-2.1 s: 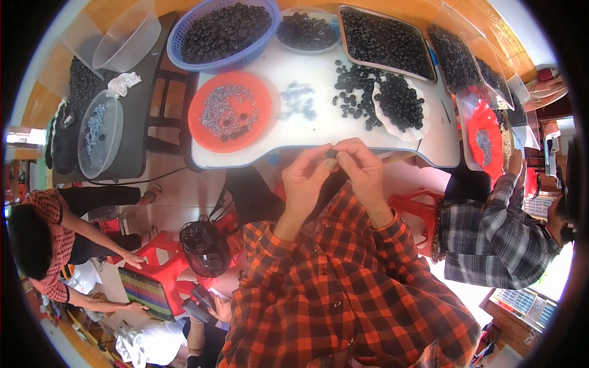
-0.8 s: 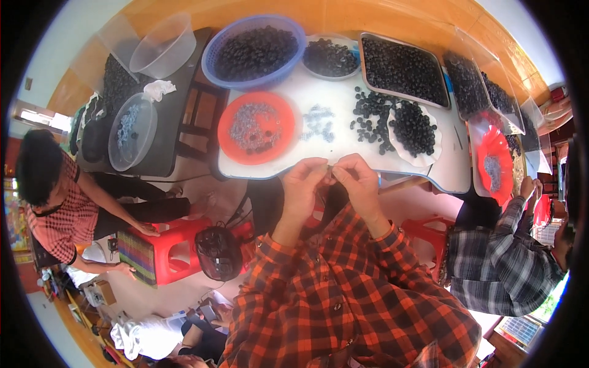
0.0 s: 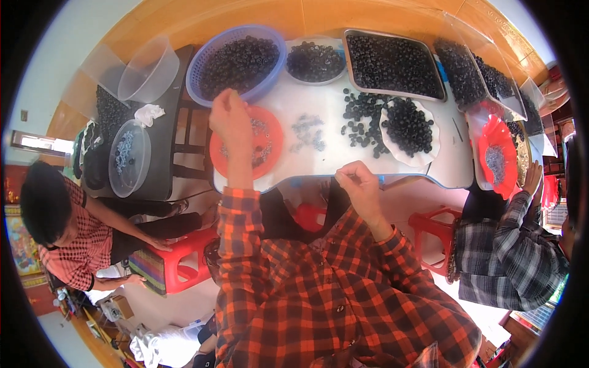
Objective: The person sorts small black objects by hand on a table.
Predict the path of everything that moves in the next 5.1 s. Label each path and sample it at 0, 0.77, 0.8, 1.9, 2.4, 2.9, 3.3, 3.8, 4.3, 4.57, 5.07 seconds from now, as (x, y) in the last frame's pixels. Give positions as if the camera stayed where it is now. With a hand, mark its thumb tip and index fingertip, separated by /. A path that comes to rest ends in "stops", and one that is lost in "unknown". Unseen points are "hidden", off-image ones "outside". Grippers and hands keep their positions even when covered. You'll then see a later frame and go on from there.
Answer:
left hand: (235, 92)/(233, 90) (303, 149)/(303, 144) (305, 150)/(305, 145) (317, 156)/(315, 154) (320, 156)/(315, 154) (317, 157)/(314, 156) (319, 157)/(315, 157) (318, 158)/(313, 156) (322, 152)/(317, 150) (325, 151)/(323, 148) (331, 160)/(331, 158)
right hand: (338, 175)/(339, 175) (342, 174)/(344, 173) (342, 174)/(343, 173) (334, 148)/(332, 139) (332, 143)/(331, 136) (333, 144)/(335, 136) (335, 147)/(335, 141) (336, 148)/(334, 141) (330, 153)/(328, 147) (333, 152)/(333, 150) (343, 157)/(338, 161)

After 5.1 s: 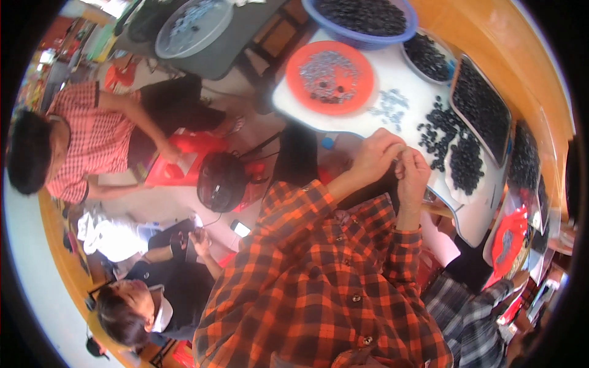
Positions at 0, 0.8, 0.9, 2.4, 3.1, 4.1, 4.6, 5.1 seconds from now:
left hand: (398, 145)/(399, 144) (393, 154)/(396, 149) (392, 154)/(396, 149) (382, 148)/(388, 141) (385, 153)/(388, 150) (377, 140)/(378, 148) (375, 144)/(376, 145) (378, 152)/(378, 150)
right hand: (408, 150)/(401, 150) (407, 155)/(399, 157) (406, 155)/(399, 156) (391, 153)/(391, 153) (396, 154)/(387, 161) (385, 156)/(388, 156) (390, 151)/(393, 146) (383, 160)/(385, 156)

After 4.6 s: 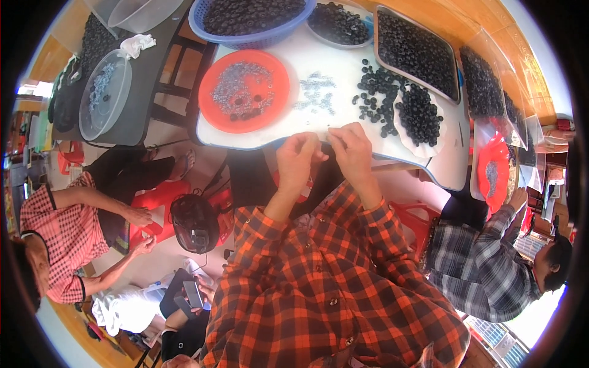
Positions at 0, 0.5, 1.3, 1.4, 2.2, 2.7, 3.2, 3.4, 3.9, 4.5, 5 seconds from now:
small black round button: hidden hidden hidden hidden hidden (350, 140) (335, 141) (330, 142) (331, 142) (336, 143) (337, 146)
left hand: (314, 137)/(316, 136) (320, 143)/(321, 140) (332, 145)/(333, 143) (338, 142)/(337, 140) (370, 132)/(369, 128) (350, 138)/(358, 132) (327, 142)/(338, 131) (321, 141)/(331, 132) (320, 142)/(329, 135) (327, 145)/(334, 134) (329, 145)/(338, 137)
right hand: (332, 136)/(333, 130) (328, 149)/(329, 144) (343, 149)/(346, 149) (353, 147)/(356, 147) (375, 149)/(379, 148) (371, 147)/(375, 147) (360, 149)/(360, 150) (358, 149)/(357, 150) (352, 150)/(352, 150) (357, 149)/(357, 147) (353, 151)/(352, 147)

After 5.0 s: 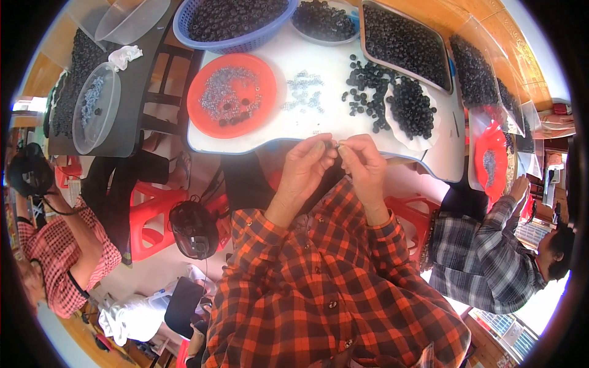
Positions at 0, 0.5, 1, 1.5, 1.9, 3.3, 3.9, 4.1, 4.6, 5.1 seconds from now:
right hand: (343, 149)/(342, 145) (339, 150)/(338, 148) (338, 151)/(337, 148) (344, 146)/(343, 145) (337, 150)/(337, 147) (354, 113)/(355, 109) (345, 110)/(347, 107) (345, 116)/(346, 111) (339, 115)/(342, 112) (337, 143)/(337, 135)

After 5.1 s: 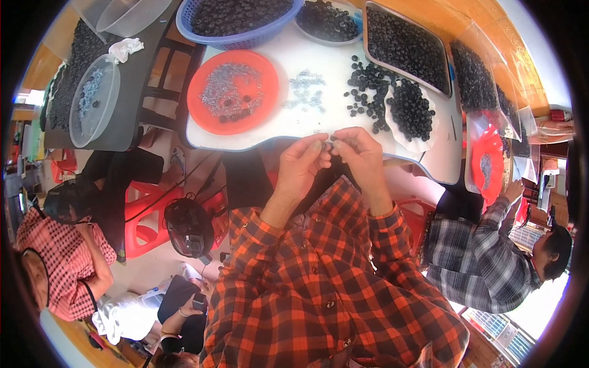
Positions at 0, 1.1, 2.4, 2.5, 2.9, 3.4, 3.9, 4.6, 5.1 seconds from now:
left hand: (317, 144)/(325, 136) (311, 142)/(323, 134) (320, 146)/(328, 138) (320, 146)/(328, 138) (320, 146)/(325, 138) (327, 151)/(326, 139) (309, 149)/(320, 139) (315, 143)/(322, 141) (330, 148)/(330, 134)
right hand: (338, 142)/(338, 135) (341, 145)/(333, 138) (334, 152)/(334, 145) (334, 152)/(334, 145) (334, 152)/(333, 145) (331, 154)/(331, 148) (343, 153)/(340, 141) (335, 151)/(330, 140) (337, 143)/(333, 135)

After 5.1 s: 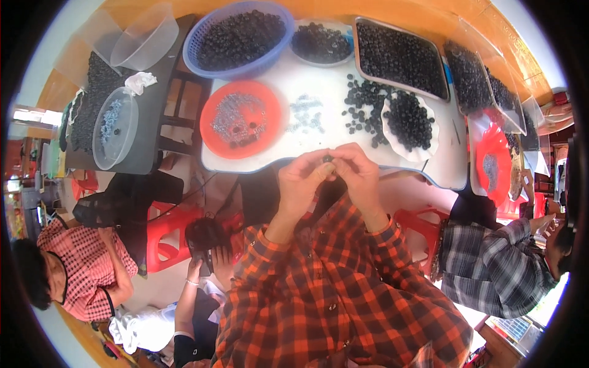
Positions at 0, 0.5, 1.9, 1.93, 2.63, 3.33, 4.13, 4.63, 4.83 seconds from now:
small black round button: (328, 159) (341, 160) hidden hidden (337, 167) (337, 170) (338, 168) hidden hidden
left hand: (329, 167)/(329, 154) (340, 169)/(342, 152) (327, 156)/(337, 151) (327, 157)/(337, 151) (332, 168)/(334, 161) (334, 171)/(335, 164) (335, 170)/(337, 163) (283, 119)/(283, 115) (239, 72)/(239, 70)
right hand: (336, 162)/(331, 155) (347, 164)/(345, 158) (349, 162)/(345, 157) (349, 162)/(345, 157) (342, 166)/(340, 163) (345, 165)/(343, 166) (345, 161)/(342, 164) (337, 165)/(337, 167) (340, 165)/(339, 166)

